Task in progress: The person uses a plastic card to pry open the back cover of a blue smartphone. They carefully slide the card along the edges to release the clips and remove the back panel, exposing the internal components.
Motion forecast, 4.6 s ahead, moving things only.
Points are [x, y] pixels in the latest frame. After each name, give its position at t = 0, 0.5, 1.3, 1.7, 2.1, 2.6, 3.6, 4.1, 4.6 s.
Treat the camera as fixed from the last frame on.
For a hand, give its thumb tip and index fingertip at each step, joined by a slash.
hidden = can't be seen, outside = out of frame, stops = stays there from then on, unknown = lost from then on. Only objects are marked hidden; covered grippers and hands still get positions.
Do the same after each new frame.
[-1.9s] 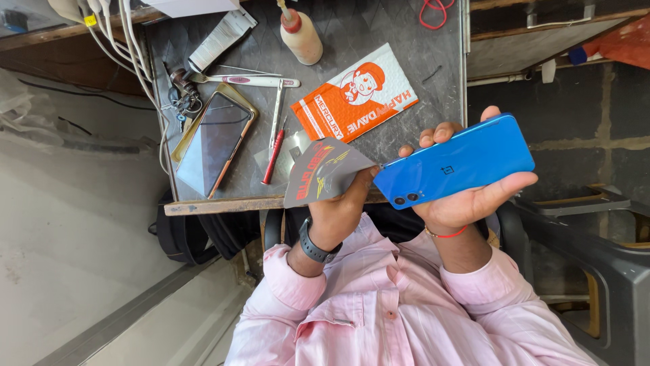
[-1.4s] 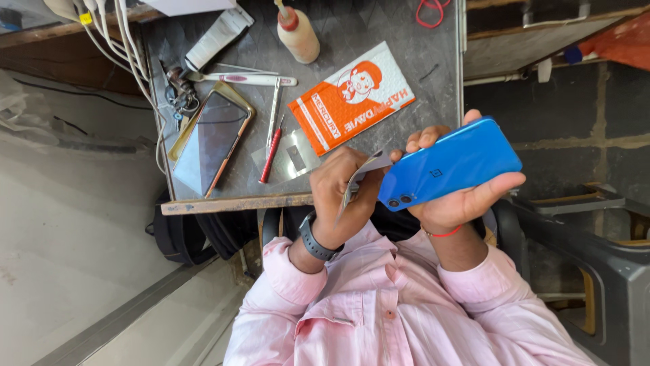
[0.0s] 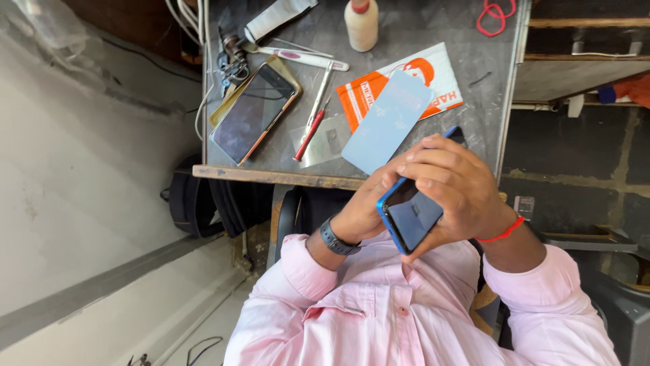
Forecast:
blue smartphone: [418, 198] [416, 201] [512, 165] [502, 170] stops
left hand: [386, 172]/[432, 144] [380, 177]/[434, 143] [447, 195]/[429, 147] [442, 190]/[418, 156] [430, 181]/[419, 159] [431, 183]/[422, 159] [427, 175]/[421, 156] [423, 171]/[419, 168] [435, 175]/[433, 156]
right hand: [399, 266]/[416, 178] [395, 263]/[396, 199] [595, 209]/[553, 134] [587, 217]/[548, 136] [594, 217]/[553, 133] [593, 217]/[553, 132] [591, 217]/[548, 131] [593, 207]/[546, 125] [589, 213]/[545, 128]

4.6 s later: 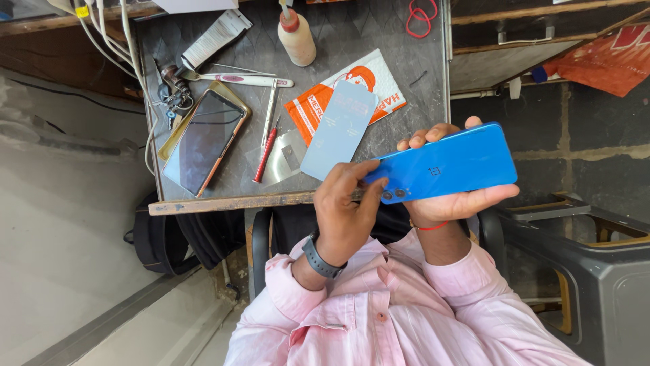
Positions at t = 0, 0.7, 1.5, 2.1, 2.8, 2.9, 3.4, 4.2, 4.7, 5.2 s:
left hand: [382, 179]/[375, 162] [378, 176]/[373, 171] [380, 178]/[376, 173] [377, 182]/[368, 167] [382, 178]/[371, 180] [381, 178]/[370, 182] [380, 180]/[369, 182] [380, 180]/[370, 182] [371, 182]/[373, 166] [378, 186]/[375, 168]
right hand: [523, 192]/[471, 120] [526, 198]/[471, 120] [527, 193]/[471, 121] [524, 183]/[464, 117] [515, 193]/[456, 127] [515, 192]/[456, 127] [515, 193]/[452, 130] [515, 194]/[452, 122] [514, 166]/[443, 117] [516, 174]/[440, 122]

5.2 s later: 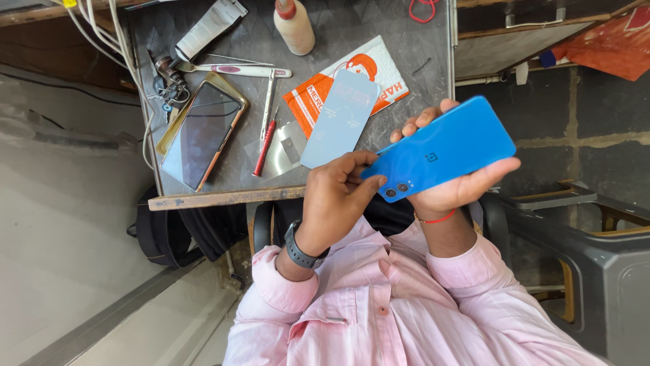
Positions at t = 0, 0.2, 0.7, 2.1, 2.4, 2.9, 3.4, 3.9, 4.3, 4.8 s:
blue phone back cover with grey inside: [440, 150] [437, 160] [440, 165] [447, 174] [447, 172] [447, 195] [429, 227] [411, 241] [373, 253] [318, 206]
left hand: [381, 179]/[378, 160] [390, 175]/[374, 159] [400, 177]/[384, 159] [393, 179]/[393, 175] [391, 178]/[384, 171] [392, 201]/[398, 189] [373, 199]/[392, 199] [384, 212]/[381, 214] [366, 238]/[360, 229] [311, 192]/[305, 188]
right hand: [524, 165]/[445, 112] [519, 190]/[444, 130] [516, 199]/[444, 133] [521, 180]/[444, 123] [520, 171]/[440, 116] [517, 165]/[426, 124] [516, 164]/[426, 121] [529, 158]/[433, 116] [533, 142]/[446, 106] [525, 136]/[442, 110]

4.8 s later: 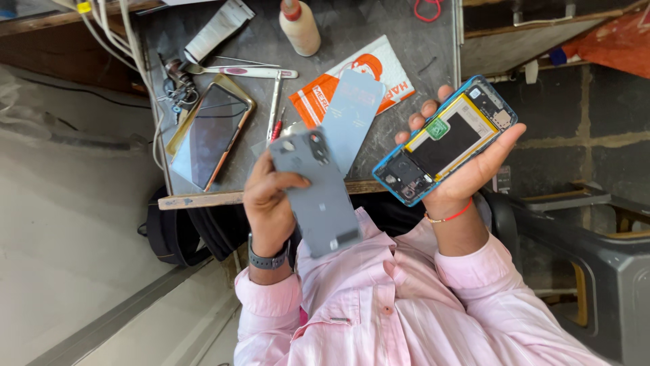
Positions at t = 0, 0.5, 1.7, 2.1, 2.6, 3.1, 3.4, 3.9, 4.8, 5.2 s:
blue smartphone: [445, 140] [427, 183] [431, 189] [496, 152] [458, 149] [437, 150] stops
blue phone back cover with grey inside: [316, 192] [350, 121] [408, 87] [367, 142] stops
left hand: [312, 185]/[306, 180] [328, 136]/[296, 83] [371, 132]/[371, 97] [337, 122]/[342, 96] [371, 159]/[363, 130] [371, 166]/[380, 158] [368, 164]/[378, 158] [366, 165]/[379, 157] [364, 172]/[379, 155] [364, 172]/[380, 156]
right hand: [528, 126]/[443, 102] [488, 135]/[398, 138] [503, 155]/[413, 148] [592, 153]/[513, 109] [546, 156]/[478, 107] [520, 149]/[446, 108] stops

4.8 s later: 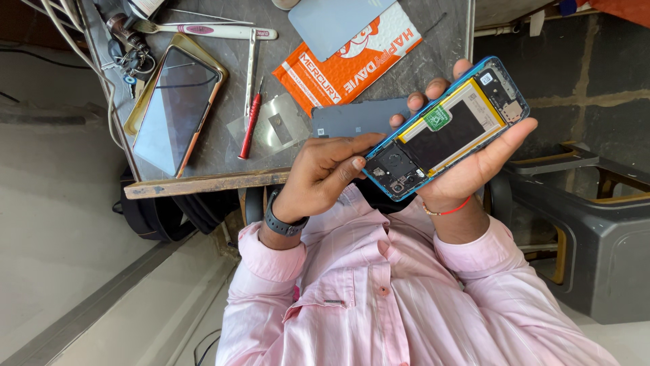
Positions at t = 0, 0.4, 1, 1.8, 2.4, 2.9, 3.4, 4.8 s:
blue smartphone: [444, 129] [445, 131] [448, 132] [455, 134] [463, 135] [466, 137] [467, 137] [456, 130]
left hand: [364, 159]/[381, 137] [364, 158]/[382, 139] [367, 160]/[382, 141] [367, 151]/[384, 136] [422, 189]/[435, 172] [422, 189]/[439, 175] [432, 184]/[444, 175] [423, 192]/[426, 185]
right hand: [543, 122]/[460, 81] [543, 126]/[459, 83] [542, 130]/[462, 87] [546, 137]/[472, 81] [554, 155]/[484, 83] [551, 170]/[486, 88] [552, 172]/[483, 91] [548, 139]/[466, 78]

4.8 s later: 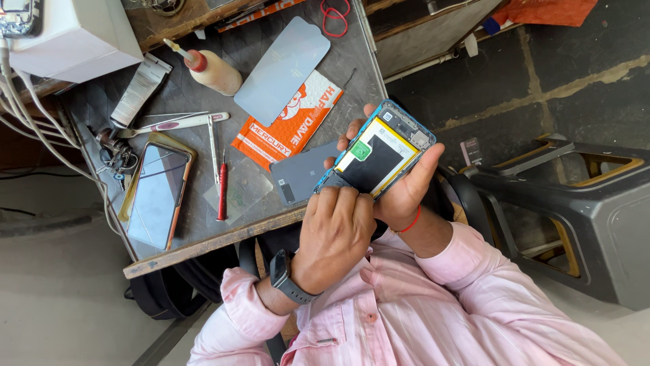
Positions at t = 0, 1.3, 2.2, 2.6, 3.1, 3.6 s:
small red screwdriver: [222, 188] [222, 188] [222, 188] [218, 192] [236, 207] [275, 201]
left hand: [364, 216]/[363, 210] [346, 248]/[342, 241] [222, 225]/[199, 211] [220, 208]/[209, 199] [257, 228]/[259, 218] [278, 202]/[252, 194]
right hand: [448, 147]/[370, 114] [459, 130]/[380, 106] [445, 138]/[378, 118] [449, 132]/[377, 110] [445, 125]/[367, 105] [448, 130]/[371, 105]

